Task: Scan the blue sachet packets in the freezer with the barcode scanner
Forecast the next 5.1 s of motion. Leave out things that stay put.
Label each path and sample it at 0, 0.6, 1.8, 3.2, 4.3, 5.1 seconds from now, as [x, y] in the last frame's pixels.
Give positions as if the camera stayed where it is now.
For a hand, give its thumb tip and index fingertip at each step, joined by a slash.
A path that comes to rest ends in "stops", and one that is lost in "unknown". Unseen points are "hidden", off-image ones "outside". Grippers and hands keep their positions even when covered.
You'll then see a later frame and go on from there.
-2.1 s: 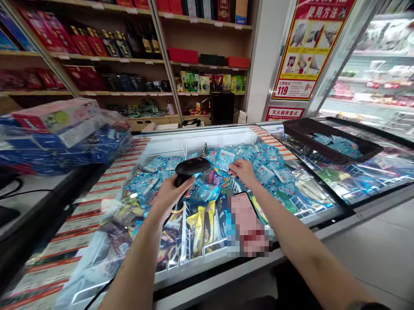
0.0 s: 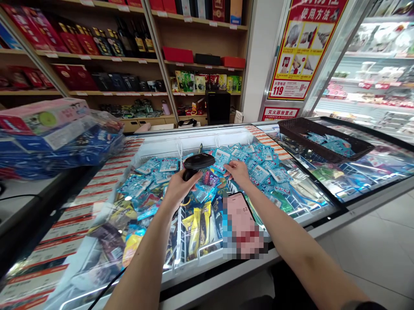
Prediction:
black barcode scanner: [197, 163] [178, 162] [163, 164] [193, 166] [178, 163] [152, 162]
blue sachet packet: [221, 160] [241, 154] [242, 153] [242, 153] hidden hidden
blue sachet packet: hidden hidden hidden [223, 163] [243, 154] [240, 155]
left hand: [202, 174]/[197, 178] [184, 174]/[179, 177] [171, 174]/[167, 178] [197, 178]/[193, 183] [187, 173]/[182, 178] [161, 174]/[156, 177]
right hand: [224, 165]/[227, 170] [249, 153]/[249, 152] [203, 179]/[209, 174] [224, 166]/[232, 170] [250, 151]/[250, 153] [243, 157]/[242, 154]

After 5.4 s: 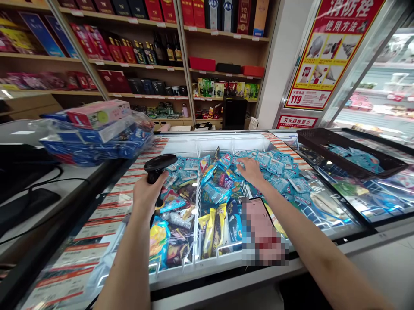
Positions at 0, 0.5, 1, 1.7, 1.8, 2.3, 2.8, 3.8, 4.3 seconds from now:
black barcode scanner: [175, 162] [157, 168] [172, 167] [194, 167] [200, 165] [221, 166] [221, 167] [217, 166] [195, 159]
blue sachet packet: hidden [188, 176] [204, 169] [234, 162] [238, 162] [241, 163] [239, 165] [240, 165] [249, 162]
right hand: [239, 165]/[237, 162] [206, 173]/[192, 168] [206, 171]/[204, 164] [236, 162]/[245, 165] [240, 162]/[250, 166] [244, 165]/[250, 169] [243, 167]/[247, 170] [245, 164]/[249, 155] [255, 163]/[256, 156]

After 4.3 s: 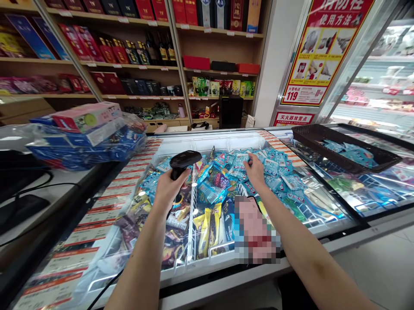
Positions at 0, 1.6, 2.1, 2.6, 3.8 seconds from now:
black barcode scanner: [184, 160] [162, 169] [177, 169] [203, 165] [215, 163]
blue sachet packet: hidden [197, 170] [210, 165] [233, 160] [232, 162]
left hand: [190, 172]/[186, 176] [168, 180]/[165, 184] [181, 181]/[177, 185] [211, 175]/[204, 180] [219, 173]/[214, 176]
right hand: [246, 162]/[248, 155] [202, 177]/[200, 163] [214, 168]/[219, 164] [237, 163]/[241, 165] [237, 165]/[240, 166]

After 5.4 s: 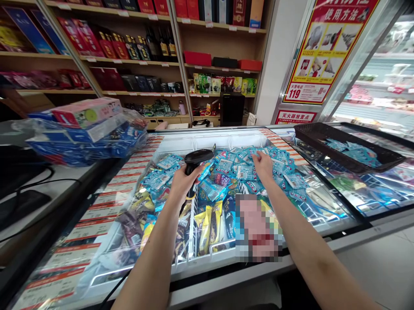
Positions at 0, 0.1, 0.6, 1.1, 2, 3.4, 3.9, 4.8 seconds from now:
black barcode scanner: [197, 158] [186, 156] [136, 162] [140, 165] hidden [220, 158] [216, 156] [192, 155]
blue sachet packet: hidden hidden hidden hidden [205, 164] [239, 155] [239, 155] [257, 150]
left hand: [204, 167]/[199, 171] [194, 166]/[190, 169] [150, 170]/[149, 174] [151, 170]/[151, 175] unknown
right hand: [254, 155]/[256, 153] [254, 155]/[256, 153] [209, 163]/[208, 158] [168, 175]/[167, 165] [207, 168]/[208, 158] [243, 158]/[244, 162] [244, 158]/[244, 162] [262, 153]/[262, 151]

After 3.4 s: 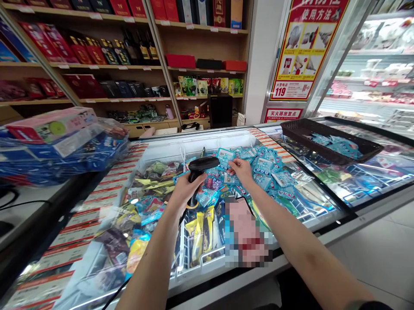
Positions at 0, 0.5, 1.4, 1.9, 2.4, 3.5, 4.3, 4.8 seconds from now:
black barcode scanner: [202, 164] [199, 163] [172, 164] [169, 167] [153, 170] [163, 169] [176, 170] [185, 170]
blue sachet packet: [225, 158] [225, 159] [243, 152] [240, 155] hidden hidden hidden hidden
blue sachet packet: hidden hidden [212, 171] [212, 171] hidden [195, 170] [210, 159] [212, 162]
left hand: [208, 175]/[203, 180] [205, 174]/[201, 177] [182, 174]/[177, 177] [177, 177]/[173, 180] [165, 178]/[163, 181] [171, 179]/[168, 184] [184, 181]/[180, 185] [191, 182]/[188, 186]
right hand: [229, 162]/[231, 166] [230, 162]/[231, 165] [247, 155]/[248, 152] [244, 156]/[243, 152] [205, 174]/[200, 168] [197, 169]/[200, 164] [215, 159]/[220, 159] [216, 163]/[219, 163]

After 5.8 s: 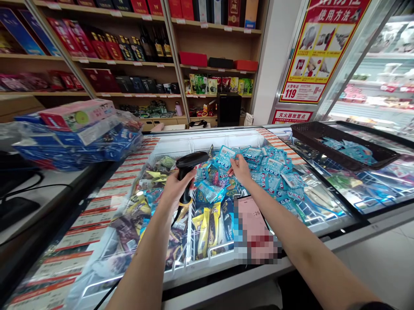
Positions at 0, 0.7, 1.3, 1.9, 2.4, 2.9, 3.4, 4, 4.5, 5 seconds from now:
black barcode scanner: [190, 161] [172, 161] [171, 161] [196, 164] [202, 164] [203, 164] [214, 155] [212, 157] [215, 158] [215, 159]
blue sachet packet: [201, 176] [201, 176] [186, 176] [234, 158] [233, 159] [232, 160] [242, 157] stops
left hand: [197, 172]/[194, 175] [181, 169]/[178, 174] [180, 170]/[178, 174] [201, 175]/[197, 179] [205, 176]/[202, 180] [208, 176]/[204, 179] [220, 166]/[215, 170] stops
right hand: [230, 159]/[231, 157] [233, 158]/[233, 154] [203, 178]/[200, 168] [236, 165]/[240, 165] stops

